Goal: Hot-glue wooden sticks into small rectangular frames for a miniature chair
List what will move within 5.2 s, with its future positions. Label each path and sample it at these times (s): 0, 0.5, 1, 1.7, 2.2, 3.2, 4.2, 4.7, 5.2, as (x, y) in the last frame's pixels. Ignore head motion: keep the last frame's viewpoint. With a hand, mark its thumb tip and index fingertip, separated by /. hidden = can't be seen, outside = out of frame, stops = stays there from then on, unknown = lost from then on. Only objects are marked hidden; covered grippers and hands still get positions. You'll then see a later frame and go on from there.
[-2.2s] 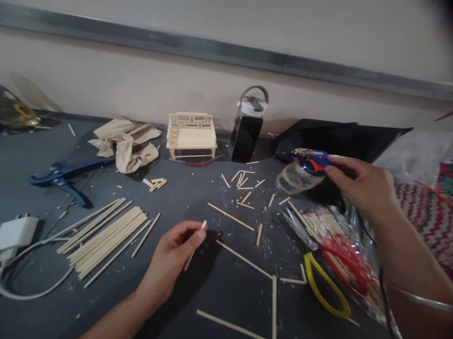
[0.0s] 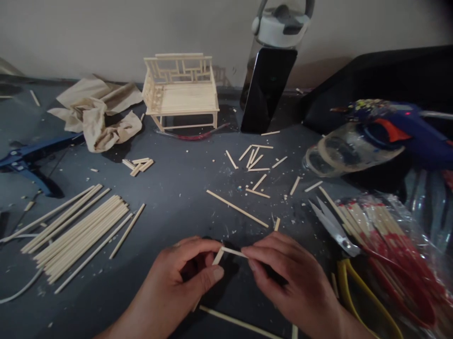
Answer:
left hand: (222, 267)/(227, 252) (222, 267)/(227, 254) (221, 266)/(228, 255) (221, 267)/(228, 251) (220, 267)/(227, 255) (221, 271)/(223, 271) (220, 270)/(222, 270) (219, 269)/(222, 262) (219, 269)/(222, 252)

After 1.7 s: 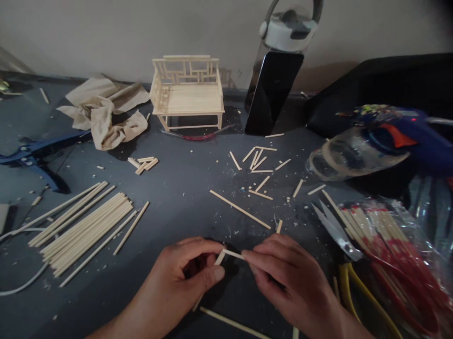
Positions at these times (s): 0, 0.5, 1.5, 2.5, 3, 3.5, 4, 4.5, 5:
left hand: (224, 266)/(231, 251) (223, 266)/(230, 255) (223, 270)/(225, 270) (222, 269)/(224, 269) (221, 269)/(224, 262) (221, 268)/(224, 252) (222, 269)/(225, 253) (222, 271)/(223, 249) (222, 271)/(222, 254)

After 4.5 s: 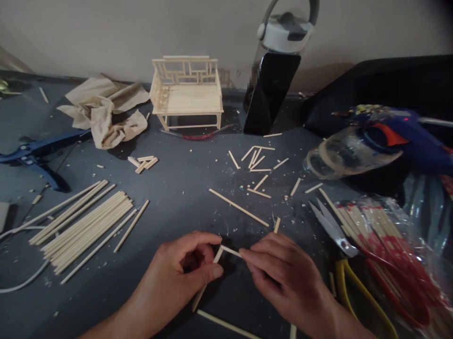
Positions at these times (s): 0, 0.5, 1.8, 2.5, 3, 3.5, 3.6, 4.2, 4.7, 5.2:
left hand: (221, 267)/(222, 246) (221, 267)/(221, 251) (221, 267)/(223, 252) (221, 264)/(220, 244) (221, 263)/(218, 243) (208, 248)/(216, 231) (210, 249)/(215, 229) (213, 253)/(217, 225) (212, 255)/(218, 223) (212, 254)/(218, 221)

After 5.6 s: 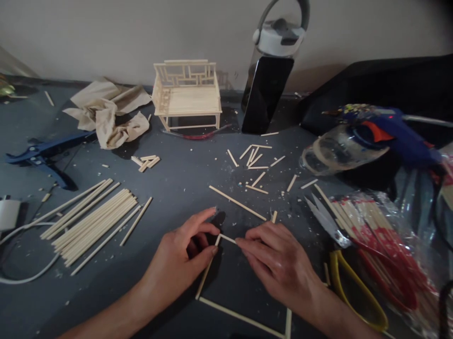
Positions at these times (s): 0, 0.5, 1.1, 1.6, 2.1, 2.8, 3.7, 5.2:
short wooden stick: (208, 267) (208, 267) (208, 269) (209, 276) (208, 274) (217, 271) (214, 267) (213, 270)
three-sided wooden stick frame: (246, 285) (247, 286) (249, 290) (250, 293) (249, 292) (260, 297) (249, 281) (250, 282)
left hand: (213, 246)/(217, 212) (213, 247)/(217, 211) (214, 248)/(215, 210) (204, 226)/(200, 234) (220, 259)/(203, 262) (210, 235)/(201, 250) (229, 257)/(234, 243) (230, 252)/(232, 248)
right hand: (249, 250)/(236, 245) (249, 247)/(235, 245) (248, 248)/(236, 246) (244, 252)/(241, 248) (242, 246)/(242, 251) (261, 253)/(256, 260) (253, 249)/(248, 250) (250, 249)/(244, 246)

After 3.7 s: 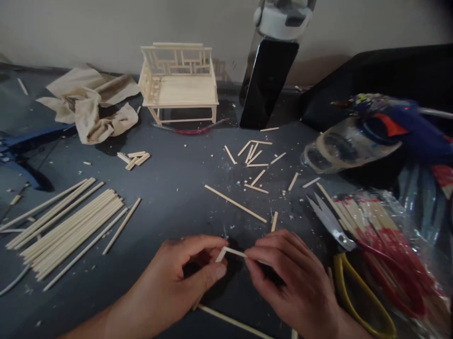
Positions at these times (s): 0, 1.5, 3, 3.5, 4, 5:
left hand: (226, 266)/(231, 250) (227, 260)/(229, 255) (219, 253)/(223, 229) (210, 250)/(225, 230) (210, 247)/(224, 228) (216, 260)/(226, 227)
right hand: (253, 256)/(247, 258) (249, 256)/(243, 254) (250, 254)/(242, 249) (250, 256)/(243, 252) (248, 256)/(239, 252) (255, 253)/(235, 248)

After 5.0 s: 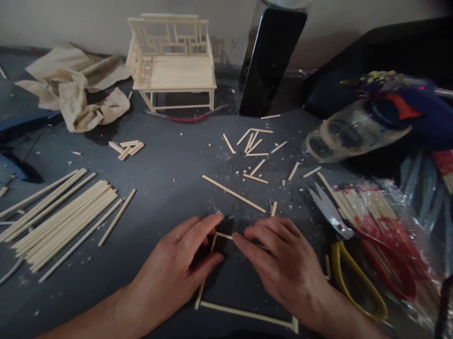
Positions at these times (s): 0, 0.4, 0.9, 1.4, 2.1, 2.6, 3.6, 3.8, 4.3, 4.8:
short wooden stick: (206, 270) (207, 271) (208, 272) (208, 273) (207, 276) (218, 286) (189, 287) stops
three-sided wooden stick frame: (248, 280) (249, 281) (249, 282) (249, 282) (257, 293) (270, 297) (237, 270) (235, 269) (239, 269) (241, 274)
left hand: (213, 250)/(224, 218) (216, 252)/(226, 214) (216, 254)/(225, 212) (216, 253)/(225, 212) (210, 230)/(214, 218) (250, 255)/(256, 248) (213, 234)/(218, 222) (204, 239)/(209, 228) (234, 231)/(232, 237) (227, 229)/(230, 241)
right hand: (253, 242)/(233, 238) (254, 243)/(233, 237) (249, 245)/(232, 240) (244, 247)/(232, 241) (294, 237)/(285, 227) (308, 277)/(311, 283) (267, 232)/(271, 241) (267, 232)/(270, 242) (268, 235)/(270, 246) (274, 239)/(274, 253)

